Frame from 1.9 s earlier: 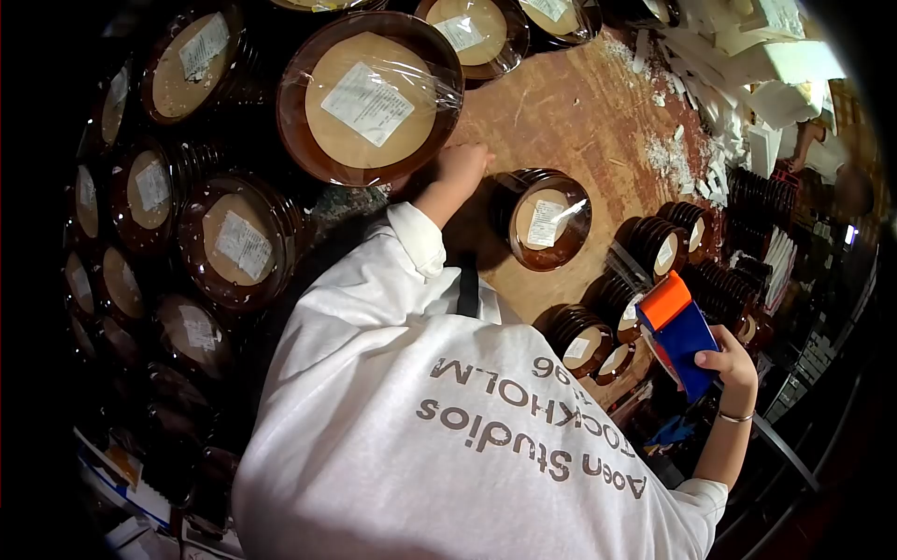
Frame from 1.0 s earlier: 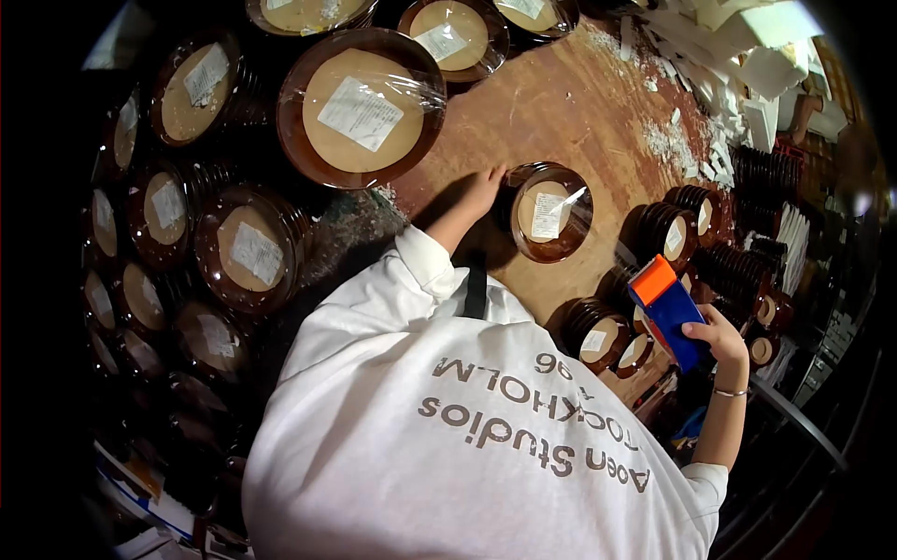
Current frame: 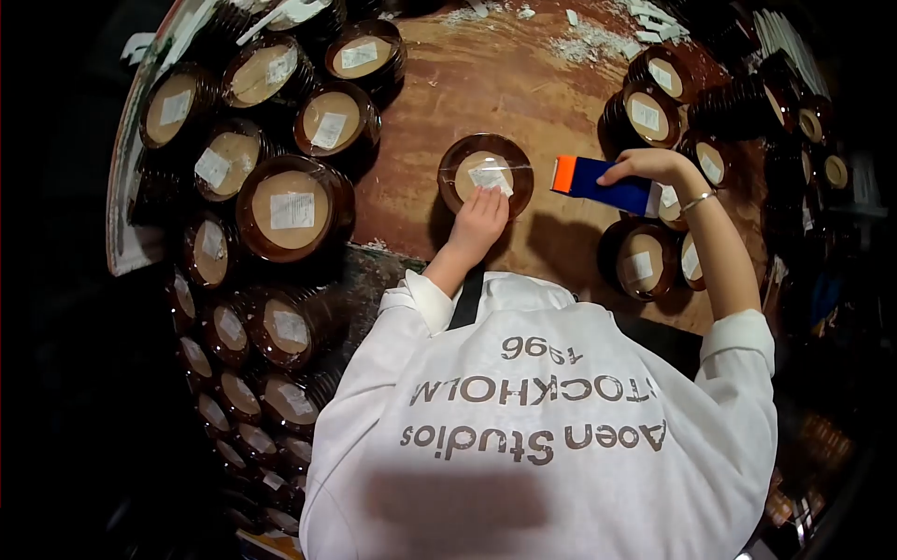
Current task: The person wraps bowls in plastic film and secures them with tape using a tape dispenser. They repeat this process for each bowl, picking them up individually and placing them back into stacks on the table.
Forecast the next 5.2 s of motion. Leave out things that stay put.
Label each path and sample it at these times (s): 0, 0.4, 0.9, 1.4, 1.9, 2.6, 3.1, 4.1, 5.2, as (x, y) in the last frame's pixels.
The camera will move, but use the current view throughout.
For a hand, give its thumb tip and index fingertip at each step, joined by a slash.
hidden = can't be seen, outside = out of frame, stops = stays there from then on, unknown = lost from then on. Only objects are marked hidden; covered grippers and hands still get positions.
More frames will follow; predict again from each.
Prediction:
blue and orange tape dispenser: (605, 183) (574, 159) (566, 154) (571, 215) (525, 186) (538, 172) (562, 174) (516, 87) (562, 170)
stack of brown bowls with label: (485, 176) (464, 154) (473, 135) (477, 128) (466, 119) (504, 114) (483, 102) (457, 87) (475, 76)
left hand: (497, 214)/(504, 195) (470, 193)/(468, 162) (488, 159)/(468, 140) (467, 119)/(450, 118) (432, 96)/(425, 108) (461, 107)/(506, 94) (451, 91)/(453, 65) (441, 102)/(457, 119) (483, 117)/(469, 56)
right hand: (606, 184)/(611, 186) (571, 150)/(566, 159) (568, 135)/(559, 149) (576, 208)/(562, 220) (539, 174)/(522, 183) (552, 164)/(535, 167) (576, 174)/(557, 176) (509, 85)/(496, 111) (559, 176)/(555, 197)

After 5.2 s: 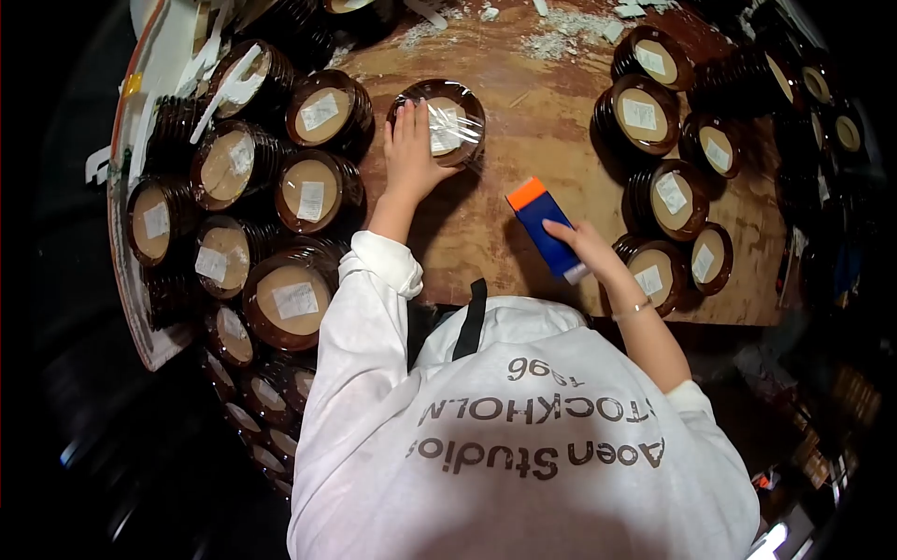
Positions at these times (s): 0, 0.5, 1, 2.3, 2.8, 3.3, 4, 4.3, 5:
blue and orange tape dispenser: (545, 228) (532, 212) (506, 192) (552, 170) stops
stack of brown bowls with label: (437, 126) (438, 124) (437, 124) (434, 125) (426, 128) (289, 196) (286, 201) (303, 189) (307, 187)
left hand: (459, 163)/(426, 101) (457, 166)/(444, 103) (456, 171)/(441, 104) (476, 201)/(461, 197) (399, 150)/(403, 150) (291, 234)/(306, 221) (360, 227)/(356, 225) (326, 223)/(329, 212) (355, 207)/(356, 198)
right hand: (547, 224)/(547, 241) (531, 203)/(535, 219) (491, 176)/(498, 187) (460, 122)/(460, 130) (445, 116)/(442, 113) (275, 167)/(289, 157) (273, 159)/(286, 159) (281, 153)/(286, 158) (289, 150)/(295, 161)

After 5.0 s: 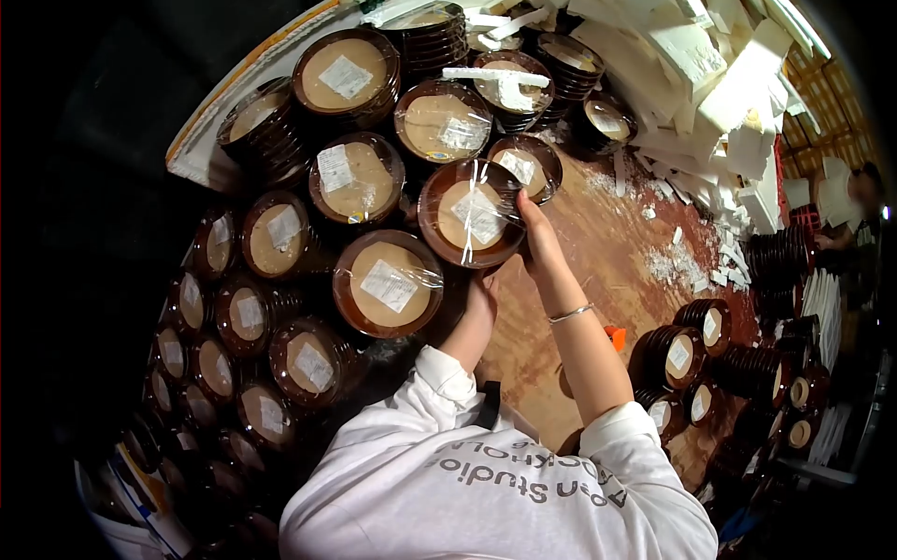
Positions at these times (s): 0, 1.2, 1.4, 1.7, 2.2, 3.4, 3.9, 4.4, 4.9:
blue and orange tape dispenser: (614, 340) (614, 340) (614, 340) (614, 340) (614, 340) (614, 340) (614, 340) (604, 362) (602, 355)
stack of brown bowls with label: (617, 459) (617, 459) (617, 459) (617, 459) (617, 459) (596, 454) (531, 359) (550, 337) (578, 339)
left hand: (481, 261)/(487, 256) (469, 260)/(477, 249) (466, 257)/(476, 248) (459, 296)/(466, 294) (504, 320)/(509, 310) (587, 443)/(592, 422) (519, 340)/(517, 336) (533, 330)/(531, 328) (557, 340)/(538, 324)
right hand: (524, 193)/(503, 196) (516, 196)/(505, 202) (513, 196)/(505, 203) (522, 207)/(515, 217) (589, 354)/(590, 346) (606, 469)/(603, 458) (550, 369)/(555, 360) (587, 360)/(592, 363) (593, 347)/(605, 356)

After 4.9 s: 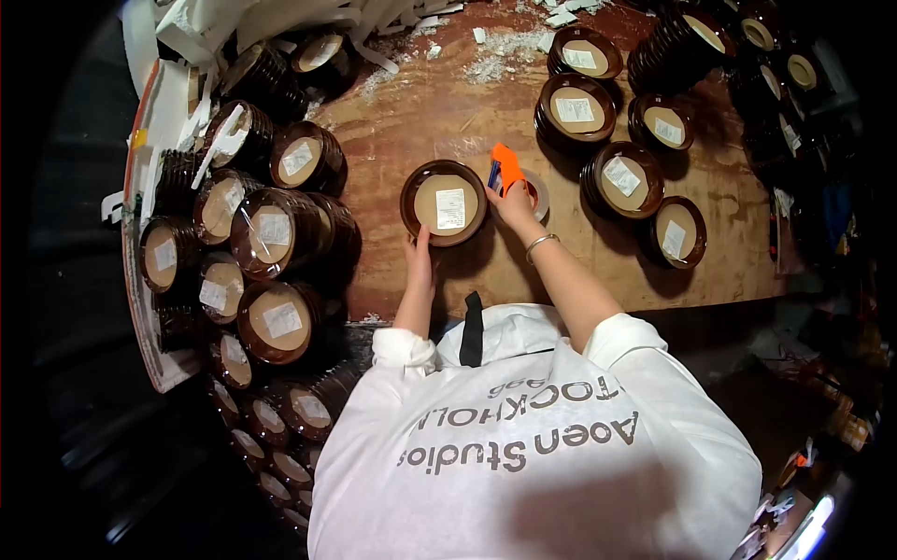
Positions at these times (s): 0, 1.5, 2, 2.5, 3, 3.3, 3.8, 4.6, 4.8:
blue and orange tape dispenser: (514, 183) (553, 213) (549, 240) (523, 261) (511, 269) (493, 276) (607, 297) (502, 112) (476, 114)
left hand: (422, 224)/(415, 225) (546, 273)/(554, 230) (508, 291)/(501, 256) (500, 268)/(503, 226) (479, 247)/(473, 246) (446, 239)/(436, 235) (179, 249)/(179, 250) (370, 214)/(374, 222) (394, 216)/(393, 222)
right hand: (485, 189)/(513, 182) (581, 240)/(558, 218) (554, 300)/(533, 255) (534, 329)/(523, 269) (526, 329)/(514, 279) (512, 330)/(499, 279) (627, 345)/(604, 307) (436, 132)/(468, 84) (404, 137)/(446, 96)

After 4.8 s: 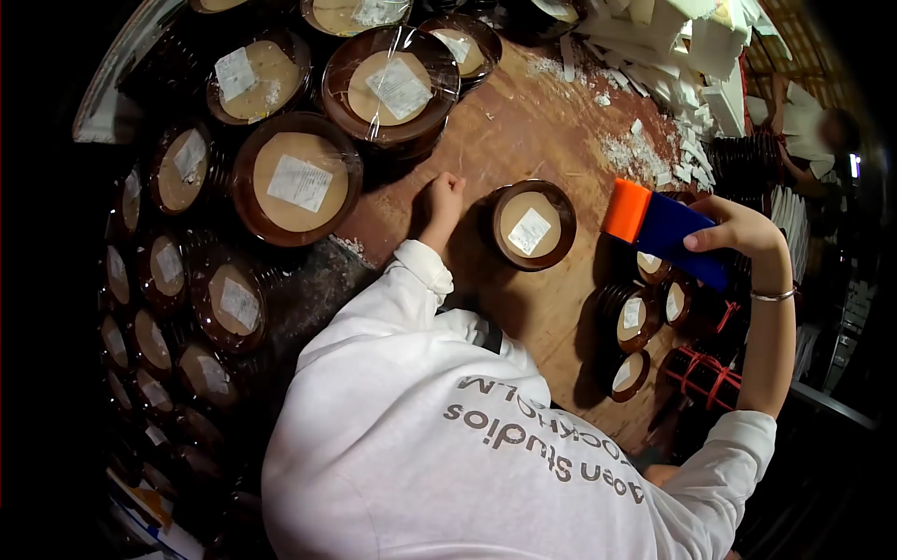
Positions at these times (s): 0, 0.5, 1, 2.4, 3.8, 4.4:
blue and orange tape dispenser: (666, 232) (674, 240) (667, 260) (608, 302) (529, 283) (598, 338)
stack of brown bowls with label: (531, 225) (531, 225) (532, 225) (557, 232) (517, 205) (520, 208)
left hand: (464, 181)/(456, 184) (476, 195)/(468, 193) (477, 197)/(484, 201) (503, 261)/(539, 246) (496, 257)/(521, 247) (489, 263)/(506, 252)
right hand: (690, 243)/(687, 220) (693, 251)/(692, 225) (686, 270)/(681, 250) (611, 304)/(603, 308) (527, 279)/(528, 285) (614, 336)/(598, 329)

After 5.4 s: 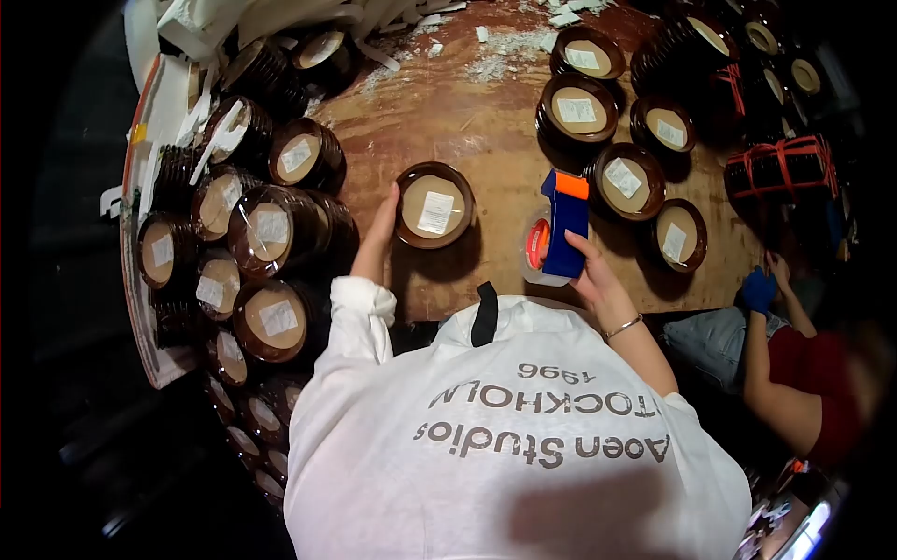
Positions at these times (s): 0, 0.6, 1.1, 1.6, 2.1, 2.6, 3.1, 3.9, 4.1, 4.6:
blue and orange tape dispenser: (558, 228) (475, 253) (455, 255) (457, 250) (461, 252) (617, 287) (529, 256) (485, 207) (481, 207) (536, 244)
left hand: (395, 182)/(412, 191) (372, 243)/(397, 242) (384, 252)/(376, 202) (413, 212)/(418, 214) (363, 182)/(368, 185) (368, 136)/(374, 144) (378, 170)/(381, 178) (422, 196)/(418, 203) (413, 199)/(402, 206) (379, 204)/(384, 202)
right hand: (569, 233)/(550, 227) (480, 306)/(475, 270) (468, 311)/(460, 273) (469, 294)/(472, 267) (482, 281)/(477, 264) (636, 330)/(629, 309) (551, 274)/(558, 271) (494, 192)/(511, 213) (492, 190)/(506, 211) (546, 241)/(561, 255)

